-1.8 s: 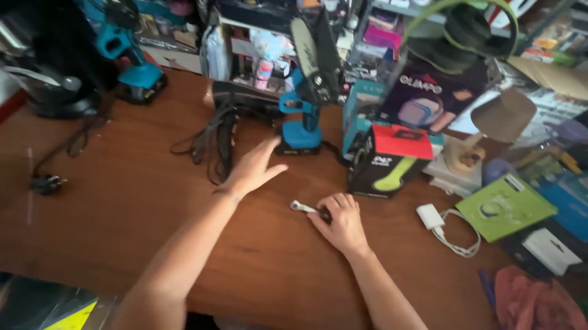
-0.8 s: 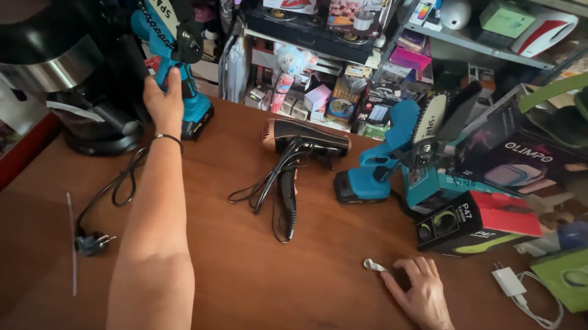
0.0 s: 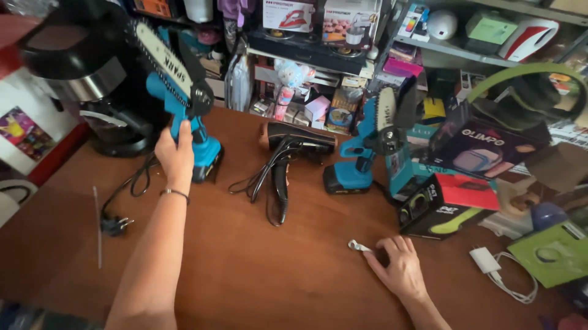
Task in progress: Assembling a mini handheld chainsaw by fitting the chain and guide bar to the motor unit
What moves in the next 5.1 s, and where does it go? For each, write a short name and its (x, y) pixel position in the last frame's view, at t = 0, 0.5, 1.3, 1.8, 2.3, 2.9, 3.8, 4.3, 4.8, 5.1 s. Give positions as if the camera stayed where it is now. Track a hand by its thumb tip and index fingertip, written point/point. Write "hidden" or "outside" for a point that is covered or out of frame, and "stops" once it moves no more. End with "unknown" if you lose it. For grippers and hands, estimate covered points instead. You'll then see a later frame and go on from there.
blue mini chainsaw: (186, 101) (196, 177) (407, 264) (429, 273) (444, 281) (484, 301) (525, 312) (485, 286) (459, 273) (453, 260)
left hand: (184, 123)/(185, 132) (191, 194)/(190, 193) (374, 273)/(366, 271) (380, 280)/(377, 282) (379, 294)/(379, 270) (392, 289)/(396, 277) (390, 281)/(381, 284) (365, 270)/(365, 264) (418, 327)/(398, 269) (411, 324)/(395, 269)
right hand: (367, 253)/(379, 249) (374, 258)/(380, 252) (401, 251)/(409, 248) (411, 296)/(417, 256) (389, 280)/(402, 283) (416, 302)/(410, 290) (429, 320)/(425, 279) (424, 291)/(417, 285) (405, 278)/(430, 272) (499, 325)/(560, 322)

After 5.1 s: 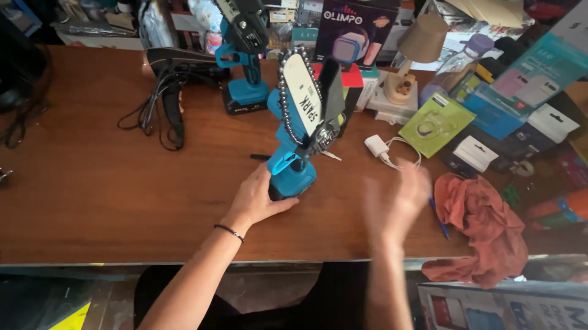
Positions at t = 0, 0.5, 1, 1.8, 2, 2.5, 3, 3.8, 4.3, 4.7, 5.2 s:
blue mini chainsaw: (301, 128) (301, 131) (303, 130) (310, 127) (313, 126) (321, 131) (322, 132) (313, 139) (315, 130) (315, 130) (301, 118)
salmon-red cloth: (481, 227) (478, 216) (495, 215) (352, 197) (345, 219) (370, 220) (360, 209) (368, 213) (382, 220) stops
left hand: (299, 203)/(279, 161) (296, 200)/(283, 155) (296, 199)/(284, 160) (302, 208)/(287, 164) (301, 213)/(291, 168) (302, 212)/(292, 160) (298, 216)/(292, 165) (302, 218)/(288, 170) (308, 208)/(300, 151) (323, 170)/(325, 154) (300, 161)/(289, 145)
right hand: (369, 185)/(402, 163) (468, 229)/(489, 232) (544, 230)/(554, 228) (366, 181)/(371, 172) (292, 179)/(309, 165) (329, 205)/(329, 186) (296, 202)/(285, 185) (315, 172)/(325, 164) (312, 214)/(318, 191) (309, 215)/(306, 203) (315, 209)/(313, 185)

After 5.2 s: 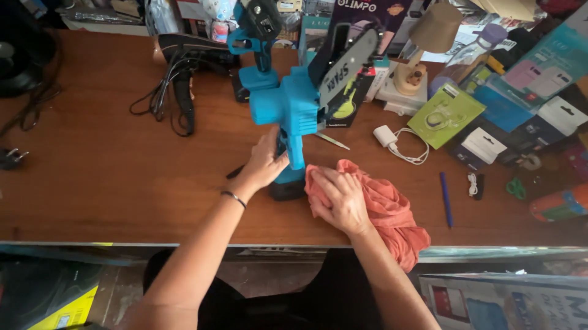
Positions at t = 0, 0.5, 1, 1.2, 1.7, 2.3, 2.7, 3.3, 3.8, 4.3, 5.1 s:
blue mini chainsaw: (300, 105) (301, 106) (290, 107) (292, 107) (288, 106) (293, 109) (289, 107) (253, 68) (343, 109) (284, 119) (307, 115)
salmon-red cloth: (375, 209) (349, 208) (364, 211) (345, 205) (350, 202) (332, 195) (365, 195) (368, 198) (406, 213) (401, 200) (388, 202)
left hand: (299, 148)/(288, 133) (299, 150)/(291, 134) (285, 158)/(272, 135) (283, 159)/(276, 138) (272, 164)/(265, 147) (276, 165)/(271, 151) (293, 168)/(278, 138) (277, 131)/(272, 126) (351, 162)/(345, 144) (310, 162)/(309, 158) (328, 159)/(317, 148)
right hand: (312, 196)/(311, 172) (279, 196)/(273, 184) (311, 198)/(307, 180) (286, 204)/(280, 193) (309, 197)/(303, 188) (278, 195)/(278, 192) (316, 176)/(326, 160) (318, 207)/(342, 154) (329, 199)/(351, 167) (332, 207)/(366, 161) (329, 205)/(362, 161)

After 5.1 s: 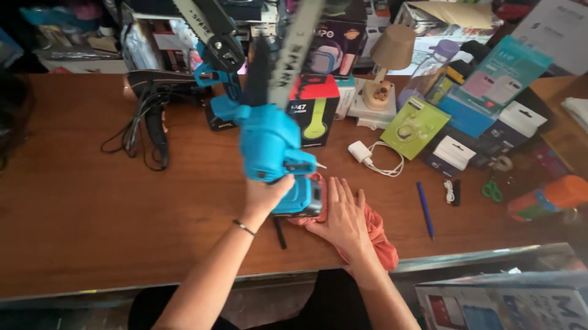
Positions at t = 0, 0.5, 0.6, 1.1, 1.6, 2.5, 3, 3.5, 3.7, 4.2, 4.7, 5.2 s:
blue mini chainsaw: (272, 136) (214, 144) (215, 139) (265, 151) (274, 148) (323, 150) (313, 155) (282, 146) (282, 139) (265, 143) (255, 139) (249, 154)
salmon-red cloth: (349, 220) (350, 206) (374, 203) (390, 198) (373, 207) stops
left hand: (297, 178)/(285, 168) (246, 189)/(242, 187) (250, 188)/(246, 184) (270, 189)/(262, 160) (272, 187)/(257, 155) (240, 158)/(245, 164) (276, 203)/(285, 185) (240, 163)/(249, 152) (232, 161)/(242, 148) (246, 176)/(246, 151) (233, 183)/(234, 151) (249, 181)/(248, 178)
right hand: (301, 225)/(330, 177) (329, 209)/(318, 190) (352, 195)/(346, 179) (365, 196)/(371, 166) (300, 155)/(296, 118) (347, 159)/(312, 123) (343, 165)/(318, 124) (288, 145)/(287, 125) (282, 147)/(305, 130) (243, 188)/(296, 141) (256, 179)/(257, 158) (264, 186)/(282, 156)

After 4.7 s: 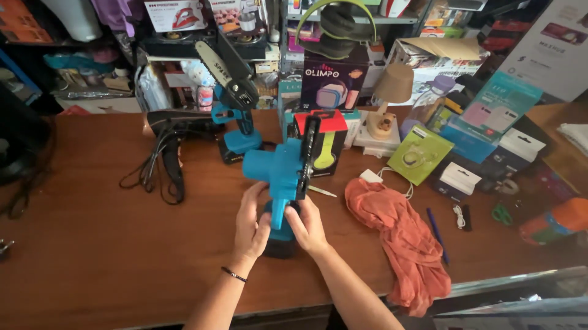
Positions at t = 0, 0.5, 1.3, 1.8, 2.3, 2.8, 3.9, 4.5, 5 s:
blue mini chainsaw: (285, 172) (276, 186) (269, 190) (272, 186) (277, 188) (276, 185) (281, 193) stops
salmon-red cloth: (401, 238) (401, 238) (401, 238) (395, 223) (484, 264) (413, 248) outside hidden hidden
left hand: (267, 216)/(265, 184) (276, 212)/(274, 210) (274, 214)/(276, 199) (276, 212)/(277, 202) (274, 215)/(275, 216) (273, 214)/(274, 216) (279, 221)/(284, 215) (277, 221)/(278, 211) (277, 218)/(279, 214)
right hand: (285, 210)/(285, 190) (296, 217)/(312, 188) (434, 224)/(449, 214) (419, 229)/(420, 205) (551, 249)/(537, 254) (360, 256)/(383, 214) outside unknown

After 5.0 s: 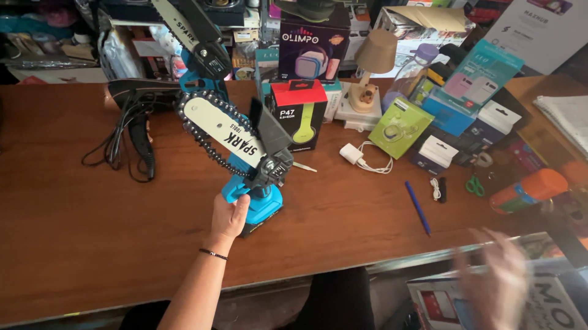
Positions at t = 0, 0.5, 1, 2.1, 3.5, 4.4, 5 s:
blue mini chainsaw: (254, 168) (260, 160) (264, 159) (264, 162) (265, 163) (267, 161) (256, 165)
small silver wrench: (302, 167) (322, 162) (343, 156) (289, 179) (292, 174) stops
left hand: (247, 197)/(251, 192) (253, 190)/(256, 187) (252, 192)/(255, 194) (253, 193)/(252, 199) (254, 195)/(252, 199) (256, 195)/(255, 197) (286, 186)/(229, 132)
right hand: (454, 248)/(471, 235) (300, 171)/(304, 159) (350, 176)/(348, 174) (308, 189)/(299, 191) (312, 176)/(304, 180) (315, 170)/(311, 176) (303, 175)/(299, 171)

